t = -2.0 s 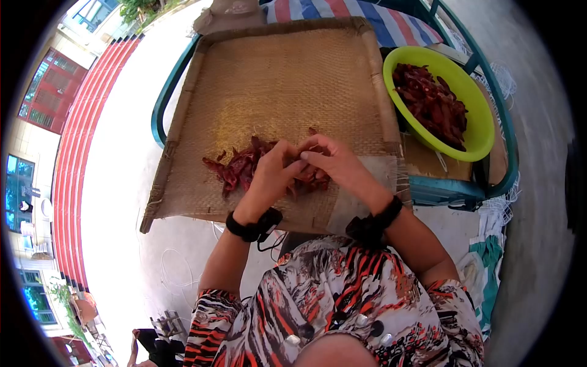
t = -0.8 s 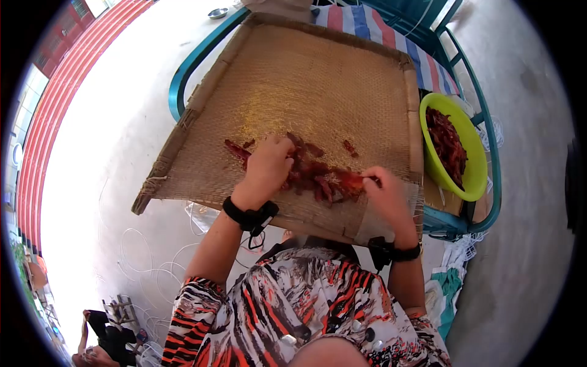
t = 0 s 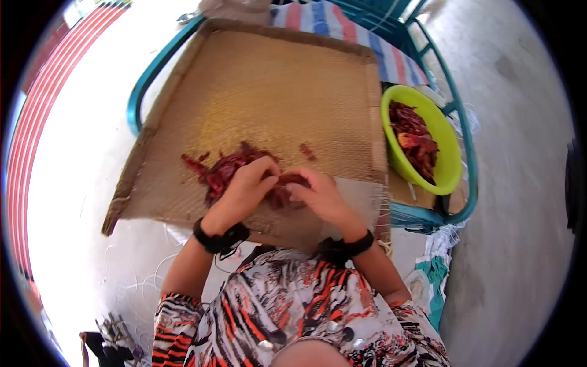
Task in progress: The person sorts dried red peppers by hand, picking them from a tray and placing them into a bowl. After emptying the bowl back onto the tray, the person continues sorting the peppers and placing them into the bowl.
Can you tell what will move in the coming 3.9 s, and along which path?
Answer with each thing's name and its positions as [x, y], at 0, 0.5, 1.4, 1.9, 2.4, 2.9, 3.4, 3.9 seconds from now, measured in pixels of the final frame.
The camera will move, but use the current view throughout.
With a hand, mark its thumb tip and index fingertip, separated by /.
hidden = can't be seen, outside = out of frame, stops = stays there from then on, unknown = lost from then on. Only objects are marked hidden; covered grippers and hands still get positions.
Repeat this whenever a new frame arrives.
small bunch of dried red peppers: [240, 172] [245, 169] [249, 165] [243, 168] [240, 170] [238, 170] [238, 169] [242, 171]
left hand: [275, 181]/[277, 174] [273, 192]/[280, 183] [264, 192]/[274, 180] [265, 196]/[271, 187] [266, 191]/[269, 186] [266, 195]/[270, 185] [281, 187]/[278, 176] [304, 196]/[308, 175]
right hand: [288, 187]/[284, 176] [398, 140]/[393, 136] [390, 144]/[385, 140] [296, 198]/[298, 180] [286, 202]/[284, 181] [294, 190]/[290, 176] [428, 133]/[440, 127] [348, 170]/[349, 157]

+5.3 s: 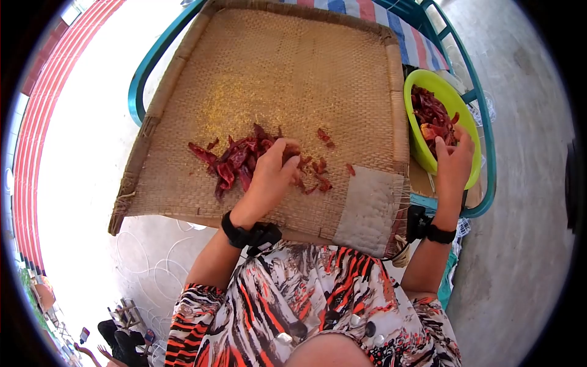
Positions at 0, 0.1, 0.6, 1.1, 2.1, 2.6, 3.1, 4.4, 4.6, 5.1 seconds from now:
small bunch of dried red peppers: [245, 159] [245, 158] [245, 159] [246, 158] [247, 158] [238, 160] [239, 161] [269, 161] [271, 160] [281, 160]
left hand: [299, 159]/[299, 149] [299, 156]/[299, 148] [301, 163]/[302, 155] [303, 168]/[303, 158] [304, 167]/[304, 159] [304, 164]/[305, 155] [301, 157]/[305, 150] [261, 143]/[266, 130] [262, 144]/[264, 134] [293, 152]/[290, 140]
right hand: [436, 138]/[444, 127] [405, 144]/[411, 129] [322, 180]/[321, 170] [445, 131]/[455, 121] [326, 141]/[326, 135] [428, 121]/[435, 112] [310, 157]/[311, 145] [372, 127]/[360, 124] [350, 135]/[342, 131] [301, 149]/[295, 141]

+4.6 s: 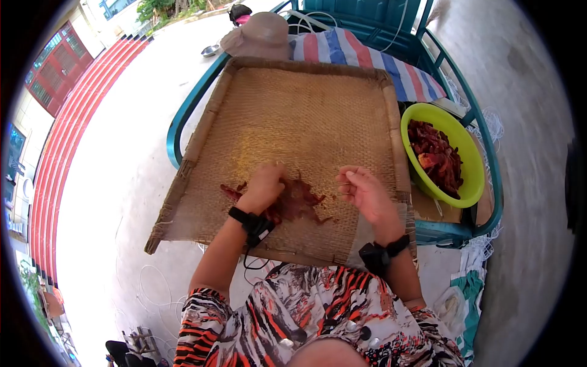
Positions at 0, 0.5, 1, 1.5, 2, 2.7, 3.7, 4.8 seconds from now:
left hand: [282, 186]/[283, 178] [306, 190]/[303, 181] [301, 184]/[309, 178] [296, 188]/[303, 181] [307, 194]/[307, 189] [269, 185]/[269, 178] [279, 177]/[279, 169] [299, 185]/[302, 178]
right hand: [350, 173]/[343, 170] [313, 188]/[308, 182] [326, 185]/[322, 180] [408, 155]/[394, 153] [315, 194]/[312, 185] [405, 157]/[390, 157] [428, 152]/[420, 148] [303, 188]/[299, 186]

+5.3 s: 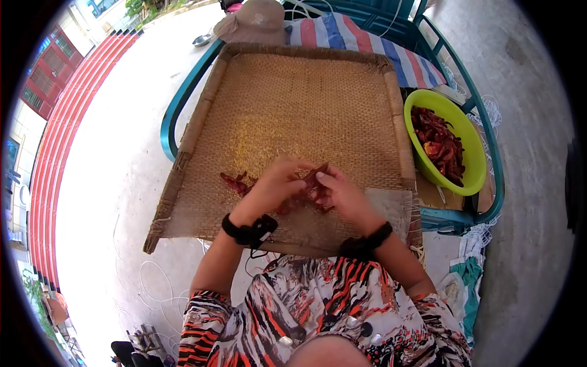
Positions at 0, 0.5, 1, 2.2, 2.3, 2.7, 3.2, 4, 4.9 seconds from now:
small bunch of dried red peppers: [307, 190] [290, 192] [296, 192] [286, 193] [281, 190] [279, 189] [280, 189] [272, 193] [278, 192]
left hand: [302, 184]/[308, 170] [270, 196]/[276, 187] [285, 194]/[286, 182] [268, 204]/[261, 188] [253, 207]/[245, 193] [240, 198]/[238, 191] [249, 187]/[239, 176] [267, 192]/[266, 191] [247, 188]/[253, 172]
right hand: [319, 174]/[311, 175] [398, 144]/[385, 142] [323, 184]/[320, 184] [363, 161]/[358, 159] [428, 142]/[415, 135] [401, 167]/[395, 162] [382, 172]/[377, 168] [289, 194]/[287, 188] [347, 153]/[337, 154]

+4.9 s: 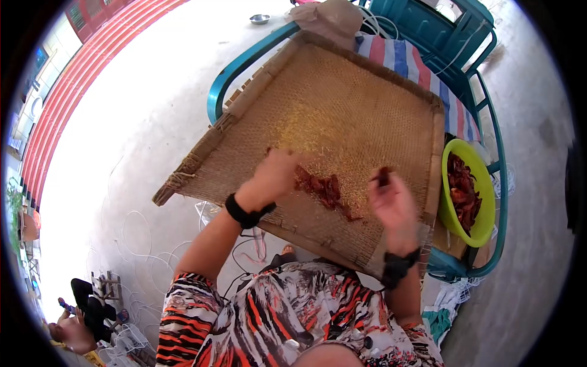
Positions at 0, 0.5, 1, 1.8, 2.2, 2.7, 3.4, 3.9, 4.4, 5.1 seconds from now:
small bunch of dried red peppers: [319, 187] [319, 187] [333, 188] [337, 190] [335, 191] [312, 188] [326, 188] [322, 185] [328, 188] [360, 195]
left hand: [288, 173]/[299, 160] [276, 169]/[279, 163] [328, 184]/[330, 174] [326, 186]/[334, 179] [326, 191]/[333, 182] [299, 182]/[314, 176] [318, 185]/[320, 178] [315, 191]/[316, 183] [323, 193]/[324, 184] [362, 205]/[362, 197]
right hand: [394, 173]/[385, 171] [410, 179]/[403, 174] [345, 184]/[342, 181] [349, 199]/[351, 185] [333, 194]/[331, 183] [454, 185]/[449, 179] [351, 215]/[353, 209] [468, 188]/[476, 178] [464, 197]/[465, 186] [387, 201]/[371, 194]

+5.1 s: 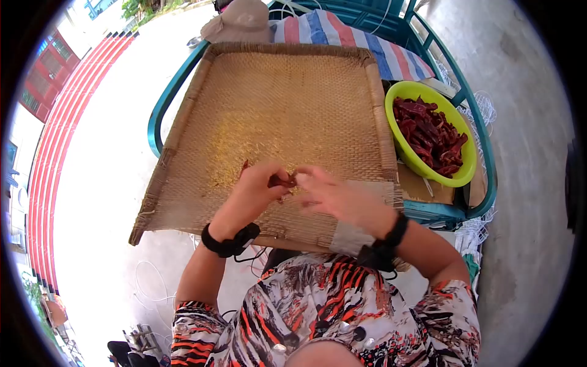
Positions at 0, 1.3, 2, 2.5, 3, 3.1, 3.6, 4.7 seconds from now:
lime green plastic bowl: [431, 133] [431, 133] [431, 133] [431, 133] [431, 133] [435, 131] [373, 85] [404, 44]
large heap of dried red peppers: [429, 136] [429, 136] [429, 136] [429, 136] [428, 133] [432, 132] [358, 88] [248, 153]
small bunch of dried red peppers: [282, 181] [270, 191] [287, 188] hidden hidden hidden hidden hidden
left hand: [287, 191]/[285, 182] [264, 194]/[265, 184] [288, 196]/[288, 186] [272, 185]/[273, 180] [278, 213]/[288, 202] [278, 213]/[286, 202] [282, 222]/[291, 201] [281, 217]/[292, 194]
right hand: [305, 178]/[294, 176] [311, 204]/[309, 199] [286, 184]/[281, 185] [436, 145]/[415, 143] [436, 169]/[430, 165] [435, 170]/[433, 167] [397, 158]/[400, 143] [401, 132]/[412, 121]

